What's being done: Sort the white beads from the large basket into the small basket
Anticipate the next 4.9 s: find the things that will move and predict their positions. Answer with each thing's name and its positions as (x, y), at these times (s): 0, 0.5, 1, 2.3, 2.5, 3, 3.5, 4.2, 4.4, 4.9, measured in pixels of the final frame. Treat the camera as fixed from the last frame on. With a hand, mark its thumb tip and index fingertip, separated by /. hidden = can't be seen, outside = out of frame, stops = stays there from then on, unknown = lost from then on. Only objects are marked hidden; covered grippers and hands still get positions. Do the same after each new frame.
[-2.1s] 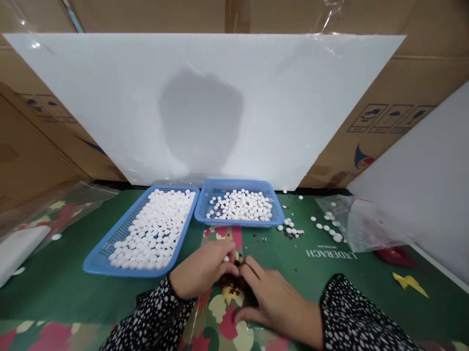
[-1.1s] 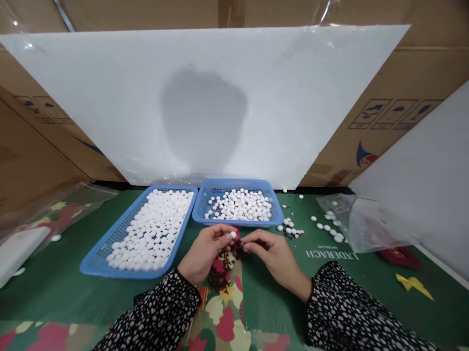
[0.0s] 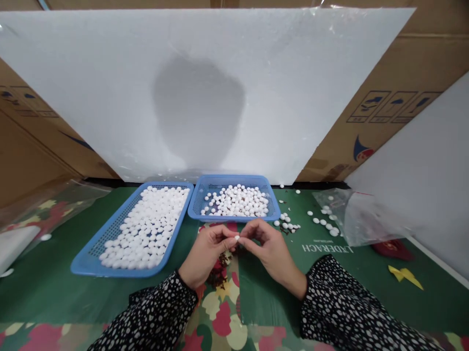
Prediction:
white bead: (237, 238) (266, 248) hidden (262, 240) hidden hidden hidden hidden hidden hidden
white bead: hidden (232, 234) (236, 237) (239, 239) (249, 201) hidden hidden hidden hidden hidden
handful of white beads: hidden hidden hidden hidden hidden hidden hidden hidden (139, 213) (179, 210)
left hand: (240, 238)/(236, 243) (237, 234)/(237, 232) (241, 237)/(238, 236) (241, 237)/(232, 234) (242, 250)/(243, 240) (221, 230)/(226, 231) (171, 226)/(172, 210) unknown
right hand: (241, 239)/(241, 236) (249, 251)/(250, 252) (248, 243)/(248, 247) (239, 238)/(240, 236) (248, 206)/(246, 203) (255, 252)/(242, 262) (238, 259)/(226, 260) (234, 253)/(231, 256) (235, 254)/(232, 257) (247, 237)/(244, 237)

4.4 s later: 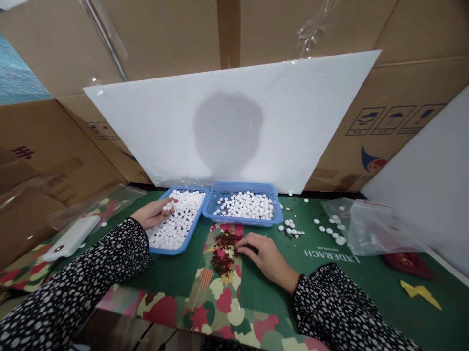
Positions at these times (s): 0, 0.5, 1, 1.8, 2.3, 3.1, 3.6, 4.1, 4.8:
handful of white beads: (168, 209) (196, 206) (237, 230) (237, 233) (229, 232) (235, 233) stops
left hand: (176, 201)/(176, 202) (202, 198)/(203, 199) (247, 220)/(247, 226) (249, 224)/(246, 231) (237, 214)/(239, 227) (243, 225)/(243, 229) (247, 229)/(243, 235) stops
right hand: (240, 248)/(237, 250) (250, 234)/(248, 234) (252, 229)/(252, 231) (249, 228)/(253, 226) (257, 202)/(254, 201) (253, 239)/(254, 242) (250, 236)/(251, 238) stops

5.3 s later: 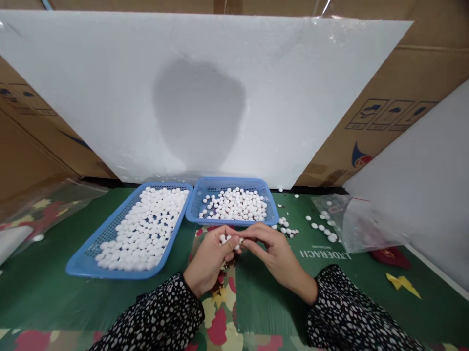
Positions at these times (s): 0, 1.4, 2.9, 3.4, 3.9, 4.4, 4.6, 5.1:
handful of white beads: (228, 241) (230, 239) (224, 242) (224, 236) (227, 239) (225, 238) (227, 239) (234, 250)
left hand: (242, 233)/(238, 242) (242, 239)/(246, 239) (233, 226)/(235, 234) (237, 234)/(235, 230) (244, 238)/(237, 242) (245, 239)/(237, 239) (244, 236)/(240, 240) (242, 234)/(239, 239)
right hand: (245, 240)/(238, 236) (248, 238)/(249, 245) (241, 251)/(243, 254) (242, 262)/(240, 265) (249, 238)/(244, 240) (250, 243)/(247, 248) (249, 242)/(249, 248) (274, 213)/(273, 216)

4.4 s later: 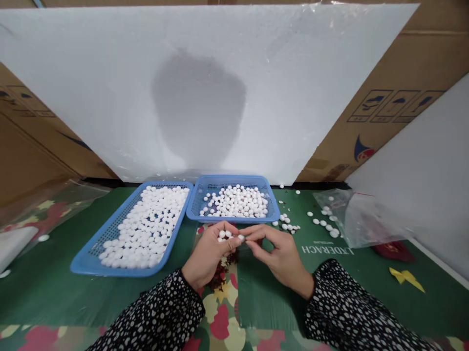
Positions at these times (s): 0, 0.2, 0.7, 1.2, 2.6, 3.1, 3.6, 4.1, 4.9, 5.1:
handful of white beads: (225, 235) (227, 236) (234, 247) (237, 244) (234, 240) (225, 239) (226, 239) (226, 240) (226, 236) (226, 236)
left hand: (245, 236)/(237, 236) (244, 233)/(240, 237) (242, 231)/(239, 236) (246, 237)/(239, 240) (243, 230)/(238, 232) (236, 229)/(237, 230) (237, 231)/(240, 227) (237, 226)/(235, 235) (243, 235)/(241, 237) (244, 236)/(239, 238)
right hand: (250, 240)/(247, 245) (249, 239)/(249, 245) (274, 209)/(273, 213) (250, 238)/(245, 241) (244, 231)/(240, 228) (242, 250)/(235, 251) (246, 256)/(242, 258) (255, 245)/(252, 253) (247, 241)/(247, 245) (247, 240)/(247, 244)

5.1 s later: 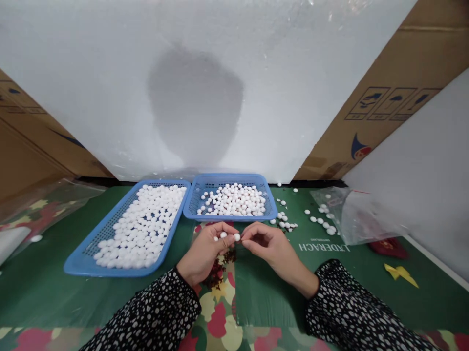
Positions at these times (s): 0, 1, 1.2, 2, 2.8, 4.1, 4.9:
left hand: (241, 235)/(237, 237) (240, 233)/(234, 234) (234, 227)/(234, 235) (236, 233)/(237, 231) (236, 230)/(235, 229) (243, 237)/(239, 242) (235, 230)/(236, 230)
right hand: (244, 239)/(245, 242) (243, 242)/(239, 239) (254, 246)/(244, 246) (244, 251)/(238, 253) (244, 251)/(243, 257) (242, 240)/(238, 239) (245, 259)/(242, 261)

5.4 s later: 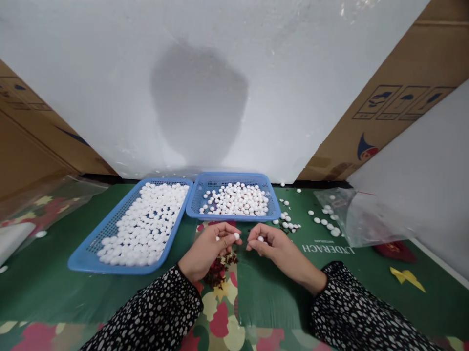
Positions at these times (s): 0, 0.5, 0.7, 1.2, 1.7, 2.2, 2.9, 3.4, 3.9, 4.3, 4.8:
handful of white beads: (222, 238) (220, 240) (221, 240) (222, 242) (223, 238) (223, 234) (224, 236) (224, 236) (225, 236) (217, 228) (221, 237)
left hand: (240, 234)/(239, 235) (246, 238)/(243, 242) (246, 240)/(243, 243) (246, 241)/(241, 250) (235, 223)/(228, 234) (236, 231)/(235, 233) (243, 235)/(234, 239) (244, 236)/(232, 241) (244, 237)/(236, 241) (233, 224)/(229, 235) (226, 226)/(228, 234)
right hand: (249, 242)/(249, 243) (246, 243)/(247, 246) (244, 243)/(248, 246) (243, 242)/(236, 238) (247, 238)/(244, 238) (242, 247)/(240, 253) (246, 241)/(246, 245) (245, 241)/(246, 246) (245, 240)/(244, 237) (243, 219)/(238, 217) (237, 197)/(231, 196)

